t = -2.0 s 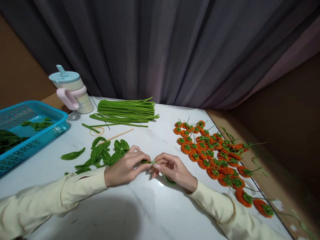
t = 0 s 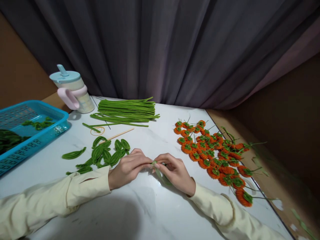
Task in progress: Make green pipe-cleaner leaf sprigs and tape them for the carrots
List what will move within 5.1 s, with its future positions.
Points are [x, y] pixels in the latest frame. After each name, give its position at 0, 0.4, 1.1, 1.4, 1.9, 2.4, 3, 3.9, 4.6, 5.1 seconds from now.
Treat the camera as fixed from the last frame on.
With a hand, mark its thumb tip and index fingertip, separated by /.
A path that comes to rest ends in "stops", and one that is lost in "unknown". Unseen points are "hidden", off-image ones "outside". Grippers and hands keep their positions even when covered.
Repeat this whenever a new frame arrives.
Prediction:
green pipe-cleaner leaf: [153, 163] [152, 163] [152, 162] [151, 164] [149, 168] [147, 169] [138, 177] [136, 178] [140, 171] [142, 167]
green floral tape roll: [166, 177] [168, 180] [171, 181] [169, 179] [172, 165] [171, 166] [170, 167] [169, 167] [165, 180] [167, 170]
left hand: [150, 165]/[155, 164] [149, 162]/[153, 164] [148, 163]/[154, 164] [149, 160]/[151, 165] [151, 163]/[149, 170] [152, 165]/[149, 170] [154, 171]/[147, 177] [148, 177]/[147, 178] [149, 169]/[150, 174] [150, 173]/[147, 177]
right hand: [156, 164]/[155, 163] [156, 164]/[156, 164] [156, 164]/[155, 164] [153, 165]/[155, 167] [156, 171]/[153, 174] [157, 173]/[151, 171] [158, 179]/[150, 173] [153, 176]/[149, 178] [152, 172]/[152, 175] [152, 176]/[149, 180]

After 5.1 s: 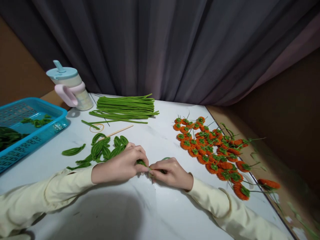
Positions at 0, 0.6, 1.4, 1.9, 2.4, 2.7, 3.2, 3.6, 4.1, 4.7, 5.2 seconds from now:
green pipe-cleaner leaf: [142, 163] [143, 161] [138, 171] [149, 165] [132, 175] [142, 173] [140, 163] [140, 153] [146, 163] [148, 163] [146, 167]
green floral tape roll: [166, 165] [165, 168] [169, 162] [165, 167] [169, 162] [168, 163] [163, 167] [163, 168] [167, 163] [162, 174] [169, 162]
left hand: [149, 168]/[146, 172] [149, 161]/[146, 169] [149, 170]/[146, 174] [149, 164]/[147, 167] [146, 177]/[142, 181] [148, 184]/[145, 169] [146, 174]/[151, 166] [148, 163]/[144, 168] [147, 162]/[145, 169] [147, 158]/[146, 168] [148, 162]/[142, 172]
right hand: [150, 171]/[148, 175] [149, 170]/[146, 170] [154, 174]/[149, 175] [152, 166]/[150, 170] [154, 180]/[147, 181] [152, 174]/[149, 178] [151, 165]/[151, 172] [151, 167]/[150, 171] [151, 168]/[150, 174] [152, 165]/[150, 168] [152, 170]/[147, 173]

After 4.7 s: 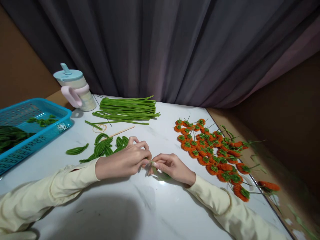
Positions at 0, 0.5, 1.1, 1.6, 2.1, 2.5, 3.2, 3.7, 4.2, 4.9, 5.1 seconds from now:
green pipe-cleaner leaf: [150, 163] [147, 167] hidden hidden hidden [141, 168] [139, 182] [138, 194] [137, 183] [156, 148] [157, 139]
green floral tape roll: [163, 174] [170, 162] [163, 174] [165, 169] [165, 167] [167, 165] [168, 183] [172, 187] [171, 185] [169, 186] [168, 187]
left hand: [149, 158]/[147, 168] [150, 162]/[144, 172] [146, 155]/[147, 162] [150, 166]/[146, 175] [154, 163]/[147, 170] [157, 163]/[150, 171] [154, 180]/[151, 186] [160, 186]/[148, 194] [153, 174]/[147, 185] [159, 140]/[155, 142] [156, 135]/[152, 133]
right hand: [154, 164]/[151, 168] [154, 170]/[149, 173] [153, 164]/[152, 168] [153, 167]/[149, 169] [153, 166]/[150, 168] [153, 167]/[151, 168] [154, 182]/[155, 186] [162, 191]/[160, 194] [159, 188]/[154, 189] [157, 193]/[152, 193] [156, 189]/[152, 191]

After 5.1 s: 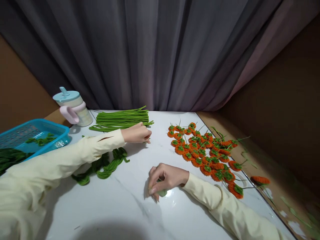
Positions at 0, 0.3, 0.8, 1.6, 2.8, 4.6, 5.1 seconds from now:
green pipe-cleaner leaf: [149, 145] [151, 134] stops
green floral tape roll: [162, 191] [160, 190] [157, 189] [159, 187] [161, 180] [154, 187] [155, 187]
left hand: [149, 142]/[146, 140] [143, 131]/[137, 130] [146, 181]/[142, 187] [150, 179]/[144, 190] [144, 164]/[139, 173] unknown
right hand: [151, 194]/[147, 196] [150, 188]/[145, 192] [150, 181]/[145, 187] [149, 186]/[150, 192] [148, 175]/[150, 183] [143, 179]/[148, 192] [143, 180]/[151, 192]

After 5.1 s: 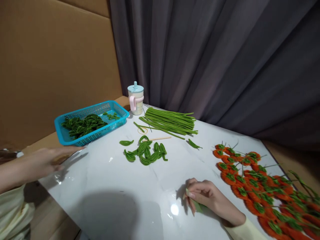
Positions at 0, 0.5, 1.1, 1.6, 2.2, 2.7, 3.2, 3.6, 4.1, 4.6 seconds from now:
green pipe-cleaner leaf: [163, 149] [163, 149] [172, 151] [190, 181] [187, 166] [181, 169] [181, 171] [184, 178] [184, 180] [189, 177]
green floral tape roll: [200, 206] [201, 205] [208, 207] [211, 206] [208, 199] [209, 197] [207, 196] [203, 197] stops
right hand: [188, 190]/[192, 207] [192, 191]/[186, 201] [196, 194]/[189, 201] [200, 196]/[187, 193] [195, 182]/[186, 181] [198, 175]/[189, 181] [195, 177]/[193, 178] [191, 180]/[191, 184] stops

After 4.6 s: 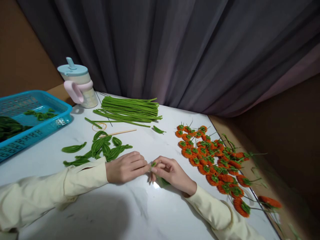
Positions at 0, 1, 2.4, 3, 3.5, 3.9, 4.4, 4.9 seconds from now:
green pipe-cleaner leaf: [151, 165] [144, 166] [147, 168] [142, 180] [145, 180] [144, 181] [142, 177] [147, 162]
left hand: [145, 171]/[152, 170] [151, 172]/[148, 173] [153, 168]/[153, 167] [150, 169]/[150, 174] [153, 173]/[149, 174] [151, 171]/[148, 176] [148, 176]/[148, 177] [150, 152]/[148, 155]
right hand: [153, 169]/[154, 171] [151, 174]/[152, 176] [156, 166]/[154, 170] [154, 171]/[152, 172] [154, 171]/[152, 174] [152, 171]/[151, 174] [154, 177]/[149, 178] [154, 174]/[149, 177]

